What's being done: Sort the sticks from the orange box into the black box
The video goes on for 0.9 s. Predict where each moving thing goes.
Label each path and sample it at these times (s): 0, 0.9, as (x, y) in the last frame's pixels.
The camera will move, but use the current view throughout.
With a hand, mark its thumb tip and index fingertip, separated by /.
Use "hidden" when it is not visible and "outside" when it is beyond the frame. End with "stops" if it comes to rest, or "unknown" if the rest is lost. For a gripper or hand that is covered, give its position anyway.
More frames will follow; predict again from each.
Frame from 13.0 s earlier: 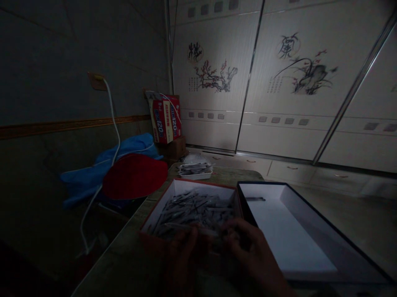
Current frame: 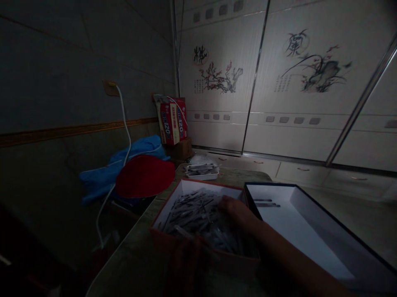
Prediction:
left hand: (198, 237)/(200, 241) (201, 252)/(196, 239)
right hand: (224, 210)/(220, 214) (234, 260)/(237, 279)

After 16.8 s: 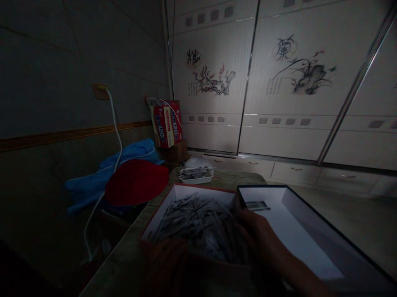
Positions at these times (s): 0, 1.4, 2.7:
thin dark stick: hidden (240, 229) (258, 222)
right hand: (239, 225)/(235, 229) (240, 227)/(235, 231) (252, 229)/(248, 228)

